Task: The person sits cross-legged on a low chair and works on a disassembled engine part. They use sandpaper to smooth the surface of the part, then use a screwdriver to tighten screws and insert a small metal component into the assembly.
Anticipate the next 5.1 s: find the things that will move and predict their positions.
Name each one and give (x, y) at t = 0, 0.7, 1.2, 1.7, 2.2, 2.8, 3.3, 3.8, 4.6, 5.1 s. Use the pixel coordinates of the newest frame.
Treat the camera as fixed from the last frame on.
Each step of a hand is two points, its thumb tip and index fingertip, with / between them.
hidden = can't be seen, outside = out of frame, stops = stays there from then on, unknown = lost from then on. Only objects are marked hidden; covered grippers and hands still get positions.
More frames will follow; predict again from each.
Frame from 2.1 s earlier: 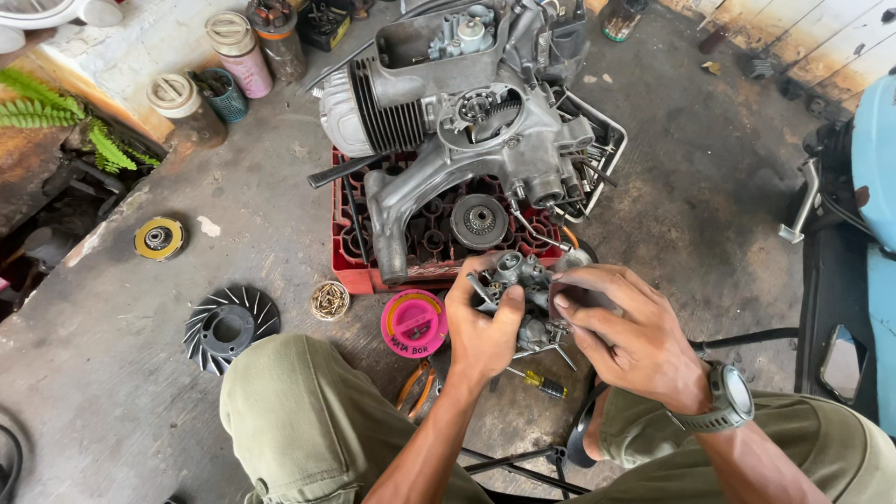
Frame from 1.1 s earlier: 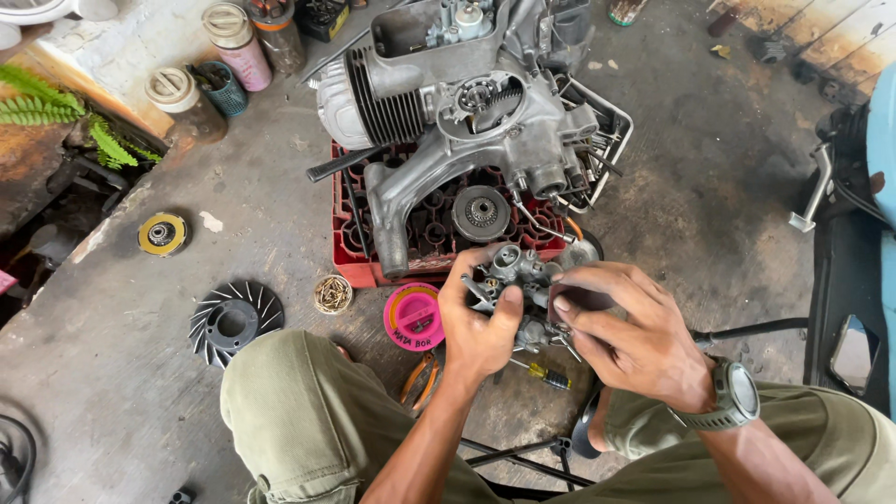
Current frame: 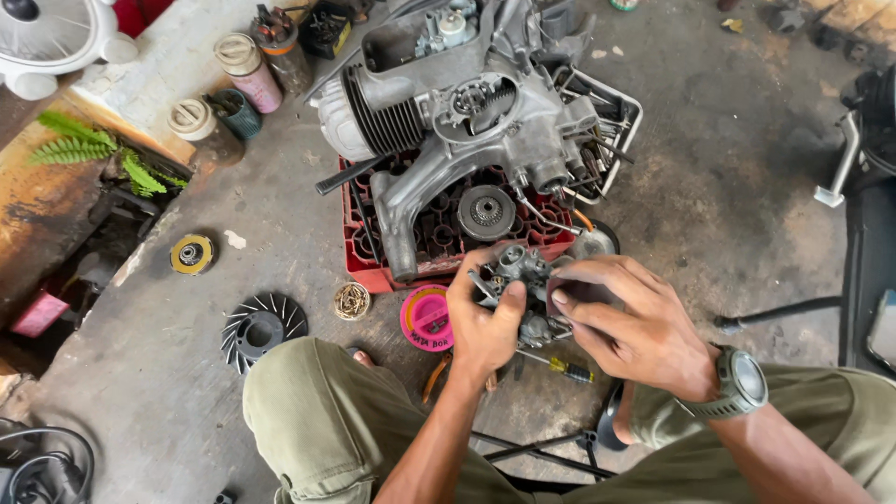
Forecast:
left hand: (518, 279)/(511, 250) (515, 277)/(505, 252) (513, 275)/(506, 253) (514, 280)/(506, 259) (520, 273)/(511, 252) (519, 273)/(511, 251) (524, 281)/(516, 260) (521, 285)/(512, 270) (516, 289)/(512, 269) (516, 296)/(520, 270)

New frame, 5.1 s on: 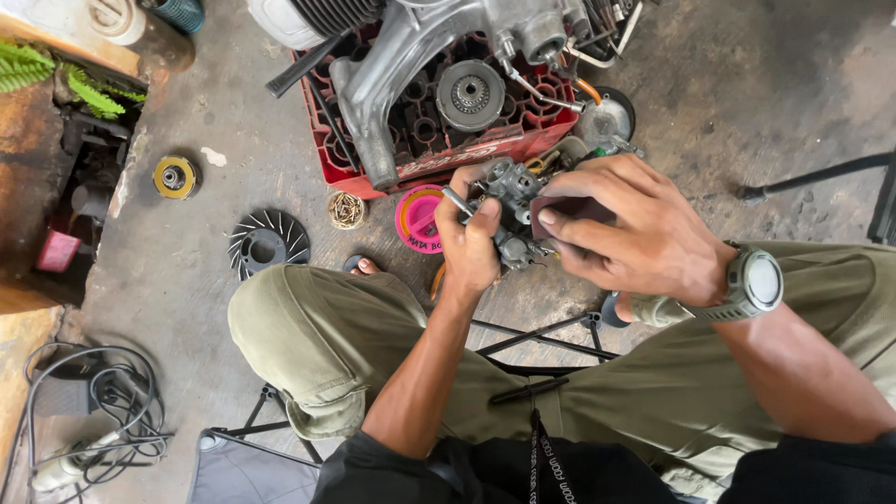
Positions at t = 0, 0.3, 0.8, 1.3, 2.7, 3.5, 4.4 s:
grey metal carburetor: (511, 210) (507, 209) (510, 208) (510, 208) outside (501, 61) (522, 110)
folded maroon sandpaper: (566, 214) (565, 212) (566, 211) (558, 211) outside (564, 16) (580, 70)
left hand: (491, 204)/(499, 169) (486, 201)/(492, 172) (491, 200)/(496, 170) (491, 199)/(495, 168) outside (484, 33)/outside (508, 87)/(518, 70)
right hand: (552, 229)/(547, 221) (554, 229)/(554, 224) (553, 230)/(550, 221) (547, 224)/(540, 221) outside (546, 46)/(541, 41) (563, 92)/(559, 91)

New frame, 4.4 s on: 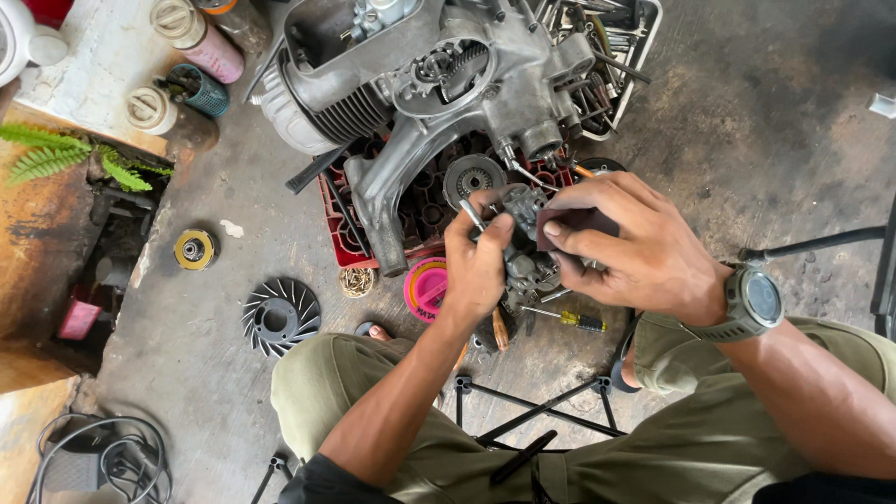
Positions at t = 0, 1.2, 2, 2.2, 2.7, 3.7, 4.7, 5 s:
grey metal carburetor: (521, 234) (517, 236) (513, 242) (512, 241) (517, 245) (514, 247) (526, 256) (523, 262)
folded maroon sandpaper: (570, 225) (579, 237) (572, 246) (561, 248) (573, 254) (561, 257) (585, 235) (628, 268)
left hand: (508, 217)/(516, 197) (497, 220)/(513, 194) (490, 227)/(509, 192) (498, 228)/(515, 193) (499, 233)/(518, 203) (498, 230)/(517, 203) (502, 249)/(523, 204) (499, 256)/(520, 208)
right hand: (556, 242)/(552, 241) (567, 255)/(564, 248) (556, 266)/(553, 255) (549, 273)/(538, 255) (558, 282)/(555, 259) (547, 282)/(543, 267) (553, 269)/(575, 193) (572, 296)/(585, 222)

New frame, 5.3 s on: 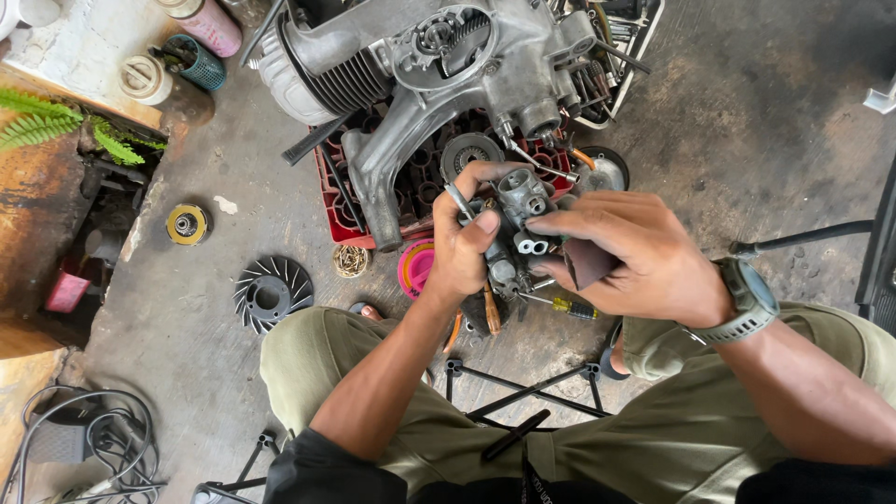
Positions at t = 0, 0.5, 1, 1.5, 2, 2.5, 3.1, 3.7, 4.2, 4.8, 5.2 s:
grey metal carburetor: (517, 225) (519, 226) (524, 228) (521, 227) (517, 225) (513, 226) (518, 228) (513, 232) (520, 237) (515, 239) (488, 224)
folded maroon sandpaper: (588, 262) (627, 256) (632, 273) (607, 258) (631, 223) (616, 223) (593, 216) (608, 224) (611, 231) (610, 239) (649, 196)
left hand: (497, 214)/(523, 177) (497, 210)/(525, 175) (499, 215)/(525, 178) (498, 209)/(526, 175) (494, 208)/(520, 173) (488, 208)/(519, 172) (494, 210)/(522, 176) (490, 216)/(523, 177) (492, 224)/(522, 180) (495, 234)/(515, 179) (466, 221)/(480, 163)
right hand: (534, 271)/(535, 226) (557, 267)/(569, 214) (562, 268)/(564, 250) (555, 246)/(543, 234) (585, 220)/(596, 182) (585, 223)/(608, 193) (544, 250)/(548, 229) (553, 249)/(550, 235) (552, 253)/(552, 241) (551, 266)/(553, 245) (612, 214)/(588, 197)

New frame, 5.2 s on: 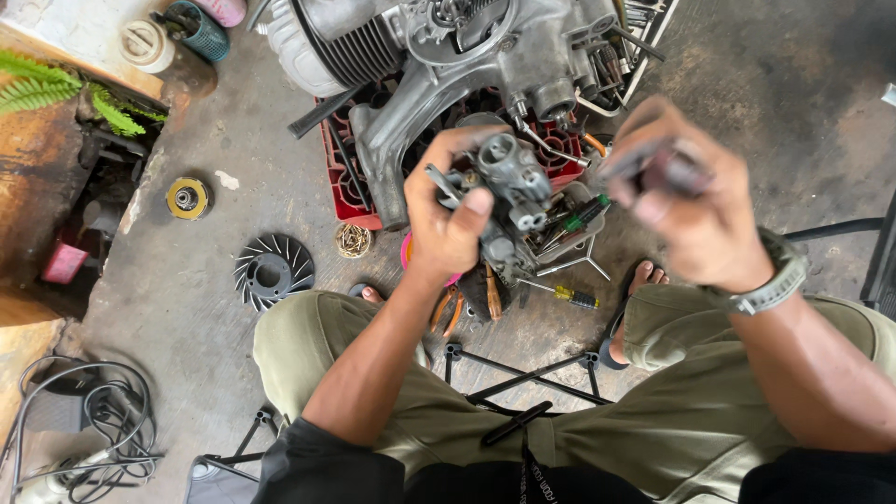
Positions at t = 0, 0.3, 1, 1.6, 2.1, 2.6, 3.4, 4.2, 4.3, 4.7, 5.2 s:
grey metal carburetor: (504, 199) (465, 215) (492, 267) (498, 260) (507, 257) (514, 261) (516, 264) (511, 265) (506, 268) stops
folded maroon sandpaper: (673, 174) (648, 246) (663, 392) (684, 302) hidden hidden hidden hidden (698, 291) (676, 330) (649, 324)
left hand: (483, 193)/(497, 137) (480, 236)/(454, 160) (540, 350)/(466, 244) (537, 297)/(489, 218) (528, 293)/(494, 220) (519, 301)/(512, 215) (523, 297)/(513, 223) (522, 295)/(506, 228) (515, 308)/(496, 231) (539, 299)/(492, 221) (517, 310)/(487, 247)
right hand: (634, 192)/(609, 175) (588, 225)/(580, 199) (537, 288)/(555, 239) (664, 217)/(621, 173) (589, 241)/(590, 217) (584, 240)/(586, 232) (595, 240)/(603, 232) (591, 241)/(600, 227) (620, 208)/(623, 204) (614, 202)/(594, 182) (597, 240)/(580, 228)

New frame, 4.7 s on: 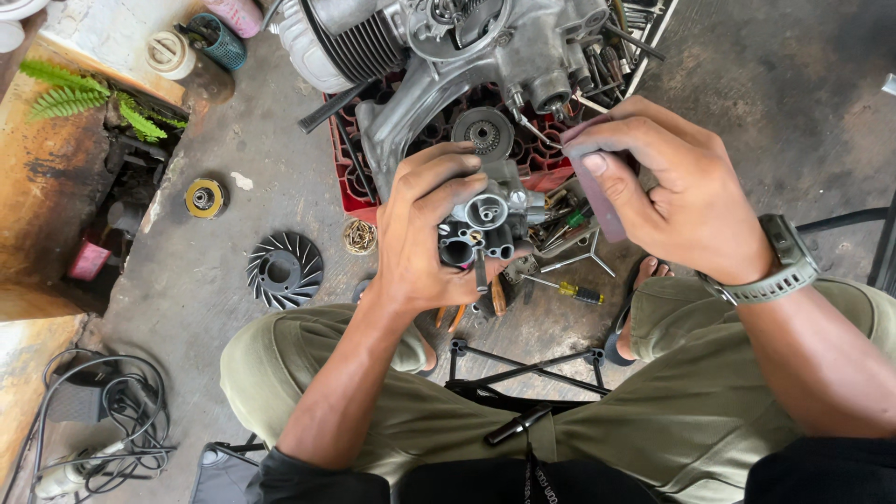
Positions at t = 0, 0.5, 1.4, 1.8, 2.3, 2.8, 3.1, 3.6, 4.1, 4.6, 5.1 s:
grey metal carburetor: (487, 220) (488, 219) (381, 148) (399, 165) (413, 173) (470, 193) (499, 201) (517, 221) (521, 172) (525, 166) (549, 176)
folded maroon sandpaper: (599, 189) (576, 179) (478, 208) (452, 227) hidden hidden hidden (427, 244) stops
yellow and black screwdriver: (571, 290) (571, 290) (571, 290) (571, 290) (571, 290) (563, 288) (561, 291) (559, 281) (689, 154) (729, 166) (682, 170)
left hand: (526, 256)/(479, 180) (503, 263)/(474, 200) (392, 153)/(347, 101) (393, 153)/(381, 118) (409, 163)/(397, 128) (461, 177)/(462, 154) (494, 180)/(494, 167) (523, 211)/(524, 185) (515, 158)/(501, 132) (521, 133)/(511, 130) (546, 142)/(546, 134)
right hand: (592, 158)/(575, 144) (578, 197)/(563, 188) (498, 190)/(496, 179) (452, 231)/(455, 233) (444, 238)/(462, 234) (561, 283)/(577, 281) (566, 292)/(568, 285) (561, 293)/(561, 275) (688, 188)/(678, 102) (808, 195)/(849, 144) (748, 134)/(805, 84)

